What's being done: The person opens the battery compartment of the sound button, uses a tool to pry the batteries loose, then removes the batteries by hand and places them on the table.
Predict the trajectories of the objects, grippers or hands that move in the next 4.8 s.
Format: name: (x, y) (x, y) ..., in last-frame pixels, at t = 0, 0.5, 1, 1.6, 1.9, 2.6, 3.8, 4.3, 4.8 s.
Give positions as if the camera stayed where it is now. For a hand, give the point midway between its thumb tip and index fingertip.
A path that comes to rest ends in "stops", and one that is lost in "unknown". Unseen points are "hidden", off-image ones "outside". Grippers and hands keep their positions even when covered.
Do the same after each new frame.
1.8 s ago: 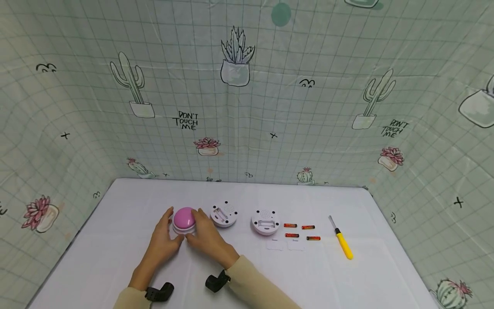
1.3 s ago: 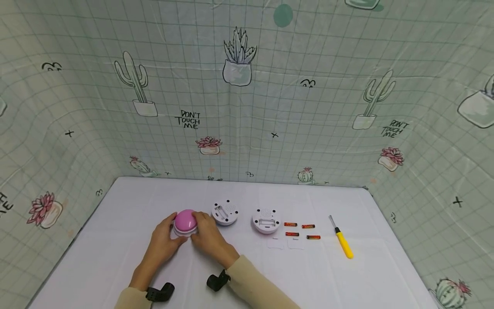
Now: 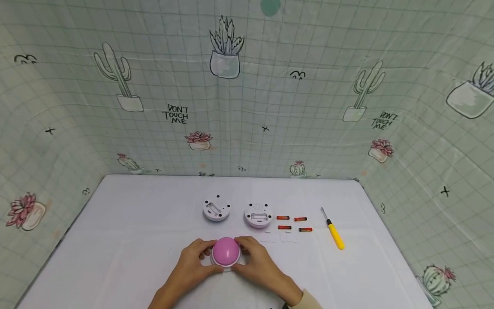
pink and white sound button: (225, 253) (245, 263) (246, 263) (245, 256) (246, 251) (244, 254) (244, 260) (246, 257) (243, 256)
left hand: (225, 254) (242, 264) (239, 263) (242, 255) (241, 248) (239, 246) (239, 249) (244, 253) (247, 253)
right hand: (234, 251) (254, 261) (256, 263) (255, 257) (257, 253) (256, 251) (250, 257) stops

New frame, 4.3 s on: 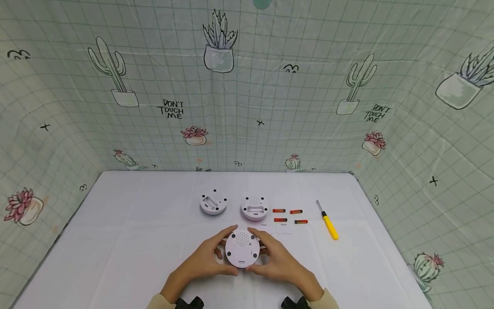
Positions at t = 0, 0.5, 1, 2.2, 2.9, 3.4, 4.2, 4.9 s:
white battery cover: (242, 256) (241, 253) (238, 256) (238, 255) (238, 255) (237, 255) (237, 253) (245, 245)
right hand: (249, 246) (248, 246) (243, 254) (241, 254) (242, 256) (242, 258) (242, 256) (244, 242)

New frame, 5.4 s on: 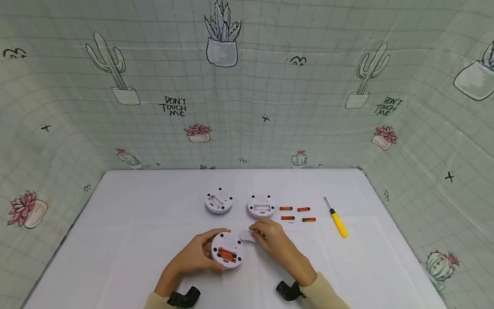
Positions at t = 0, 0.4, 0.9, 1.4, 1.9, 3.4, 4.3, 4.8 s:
white battery cover: (247, 235) (238, 230) stops
yellow-handled screwdriver: (336, 218) (336, 218) (336, 218) (336, 218) (336, 218) (285, 218) (264, 249) (262, 253)
red and black battery: (226, 257) (224, 258) (224, 267) (225, 264) (228, 259) stops
right hand: (252, 230) (243, 225) (243, 224) (264, 231) (321, 215) (283, 217) (266, 249) (261, 256)

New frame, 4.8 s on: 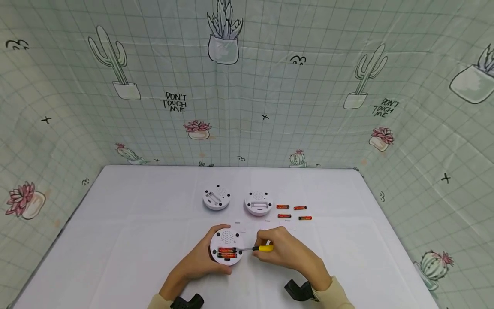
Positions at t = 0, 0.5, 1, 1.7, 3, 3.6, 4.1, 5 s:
yellow-handled screwdriver: (259, 249) (260, 248) (259, 254) (258, 253) (259, 250) (257, 251) (260, 249) (333, 217)
right hand: (257, 252) (259, 252) (258, 257) (257, 257) (256, 255) (256, 255) (259, 253) (330, 216)

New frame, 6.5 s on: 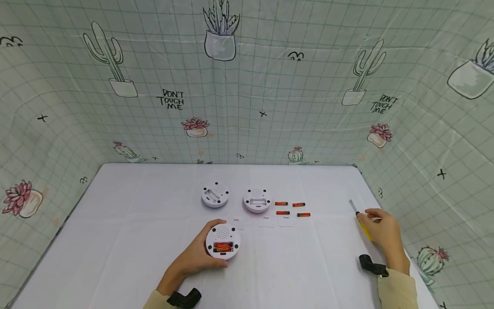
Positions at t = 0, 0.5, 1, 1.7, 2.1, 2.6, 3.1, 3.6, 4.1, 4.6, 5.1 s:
red and black battery: (222, 249) (223, 249) (223, 249) (223, 249) (223, 249) (238, 236) (306, 200) (319, 204) stops
right hand: (361, 212) (315, 193) (243, 233) (232, 246) (229, 248) (245, 233) (308, 200) (322, 203) (322, 202) (322, 202) (321, 191)

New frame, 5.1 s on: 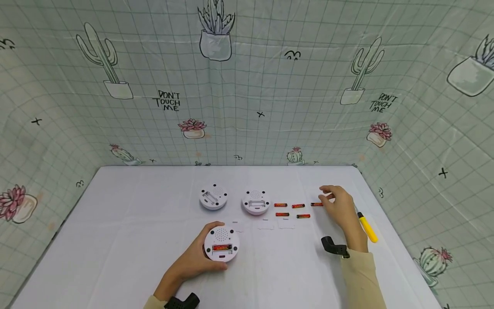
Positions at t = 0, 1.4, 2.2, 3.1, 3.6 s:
red and black battery: (222, 247) (223, 250) (224, 249) (289, 201) (319, 200)
right hand: (321, 192) (225, 244) (228, 247) (293, 203) (322, 201)

